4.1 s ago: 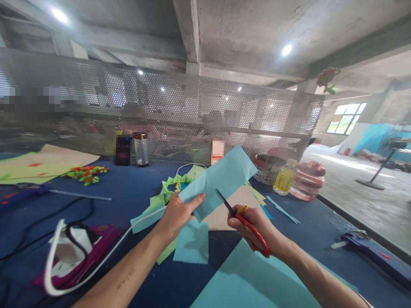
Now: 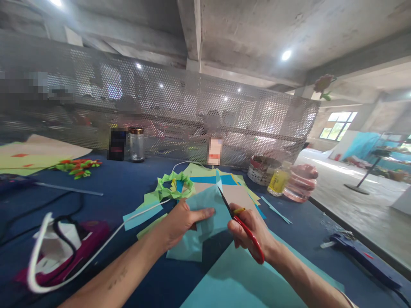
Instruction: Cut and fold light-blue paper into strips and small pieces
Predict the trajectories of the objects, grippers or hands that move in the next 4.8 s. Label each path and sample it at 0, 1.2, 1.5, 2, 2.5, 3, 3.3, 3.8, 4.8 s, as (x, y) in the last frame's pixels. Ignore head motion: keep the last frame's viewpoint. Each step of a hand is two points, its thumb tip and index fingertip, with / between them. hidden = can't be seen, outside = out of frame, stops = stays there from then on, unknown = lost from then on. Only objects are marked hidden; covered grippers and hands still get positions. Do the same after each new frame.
red and yellow handled scissors: (239, 222) (242, 221) (243, 221) (245, 220) (245, 220) (258, 203) (257, 206) (268, 214) (268, 214)
small light-blue paper piece: (208, 211) (210, 213) (210, 214) (212, 220) (211, 220) (201, 201) (200, 201) (197, 199) (194, 191)
light-blue paper strip: (219, 181) (213, 187) (211, 188) (213, 191) (223, 196) (222, 214) (223, 231) (223, 231) (228, 194)
left hand: (220, 208)/(220, 202) (221, 213)/(221, 207) (221, 213)/(221, 206) (223, 220)/(225, 209) (220, 219)/(222, 208) (208, 202)/(208, 198) (210, 201)/(207, 199) (208, 198)/(204, 197) (201, 190)/(199, 188)
right hand: (229, 223)/(233, 228) (228, 220)/(231, 228) (229, 220)/(234, 230) (229, 221)/(233, 231) (229, 219)/(232, 230) (240, 198)/(244, 213) (246, 202)/(253, 206) (217, 212)/(216, 197) (233, 197)/(232, 194)

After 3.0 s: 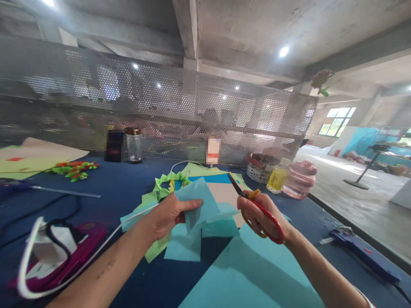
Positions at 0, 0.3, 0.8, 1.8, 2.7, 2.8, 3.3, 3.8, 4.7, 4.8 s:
red and yellow handled scissors: (252, 202) (254, 204) (257, 211) stops
small light-blue paper piece: (198, 200) (197, 201) (195, 199) (191, 190) (202, 211) (203, 212) stops
light-blue paper strip: (220, 213) (220, 230) (220, 230) (226, 193) (224, 203) (225, 203) (226, 204) (226, 206) (225, 210) (224, 209)
left hand: (205, 201)/(205, 197) (207, 201)/(204, 198) (205, 197)/(202, 196) (198, 189)/(197, 187) (208, 210)/(211, 199) (210, 211)/(212, 201) (210, 215)/(215, 214) (210, 215)/(213, 216) (207, 209)/(213, 209) (206, 210)/(212, 209)
right hand: (238, 196)/(242, 212) (245, 200)/(251, 204) (215, 211)/(215, 196) (231, 195)/(230, 193) (223, 204)/(220, 202) (222, 207)/(219, 203) (219, 210)/(218, 208) (219, 211)/(216, 210) (216, 214)/(213, 216) (215, 216)/(211, 217)

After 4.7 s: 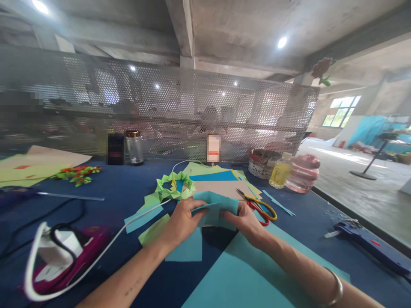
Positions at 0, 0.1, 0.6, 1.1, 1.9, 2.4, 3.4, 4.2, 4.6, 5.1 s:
small light-blue paper piece: (207, 213) (207, 212) (208, 201) (209, 206) stops
left hand: (208, 207)/(214, 207) (208, 208)/(214, 207) (204, 199)/(198, 183) unknown
right hand: (218, 212)/(214, 214) (216, 213)/(213, 215) (220, 203)/(220, 209) (218, 207)/(221, 213) (219, 204)/(218, 206) (218, 205)/(218, 207) (217, 208)/(215, 206) (223, 211)/(221, 213) stops

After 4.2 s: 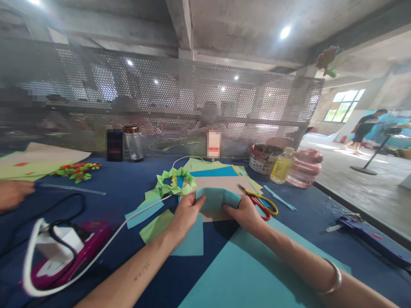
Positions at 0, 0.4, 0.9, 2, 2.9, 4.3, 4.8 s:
light-blue paper strip: (229, 198) (229, 199) (229, 198) (230, 199) (231, 193) (228, 193) (224, 187)
left hand: (210, 195)/(212, 196) (210, 195)/(212, 196) (209, 195)/(212, 195) (211, 199)/(212, 197) (217, 201)/(215, 207) (216, 200)/(216, 217) (208, 193)/(211, 207)
right hand: (225, 206)/(222, 209) (224, 207)/(220, 209) (224, 207)/(221, 210) (220, 205)/(220, 206) (223, 202)/(219, 198) (230, 189)/(227, 186) (239, 187)/(241, 194)

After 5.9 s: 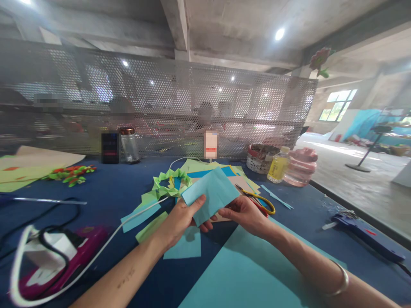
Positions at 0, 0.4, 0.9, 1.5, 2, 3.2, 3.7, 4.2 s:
red and yellow handled scissors: (258, 202) (258, 202) (252, 203) (255, 200) (234, 205) (234, 212) stops
small light-blue paper piece: (205, 198) (205, 197) (199, 193) (197, 189) (189, 183) (196, 189) stops
light-blue paper strip: (225, 186) (225, 184) (216, 180) (214, 175) (206, 168) (215, 174) stops
left hand: (210, 195)/(212, 208) (210, 195)/(213, 206) (202, 190)/(204, 201) (200, 186)/(203, 200) (192, 180)/(197, 190) (200, 186)/(204, 197) stops
right hand: (219, 211)/(213, 213) (220, 210)/(215, 212) (245, 195)/(247, 198) (255, 201)/(256, 196) (227, 205)/(227, 198) (219, 214)/(228, 215) (218, 212)/(231, 218) (217, 212)/(229, 218)

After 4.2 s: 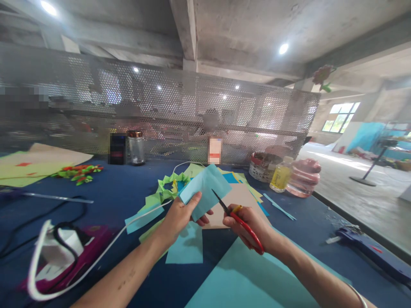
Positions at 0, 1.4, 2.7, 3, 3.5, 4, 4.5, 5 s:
small light-blue paper piece: (200, 195) (204, 200) (207, 206) (208, 206) (210, 211) (209, 211) (212, 215) (212, 215)
light-blue paper strip: (220, 181) (224, 185) (227, 190) stops
left hand: (205, 191)/(207, 204) (209, 195)/(211, 205) (215, 200)/(217, 210) (215, 200)/(218, 210) (217, 204)/(221, 218) (217, 203)/(222, 217) (219, 208)/(223, 218) (220, 207)/(224, 219)

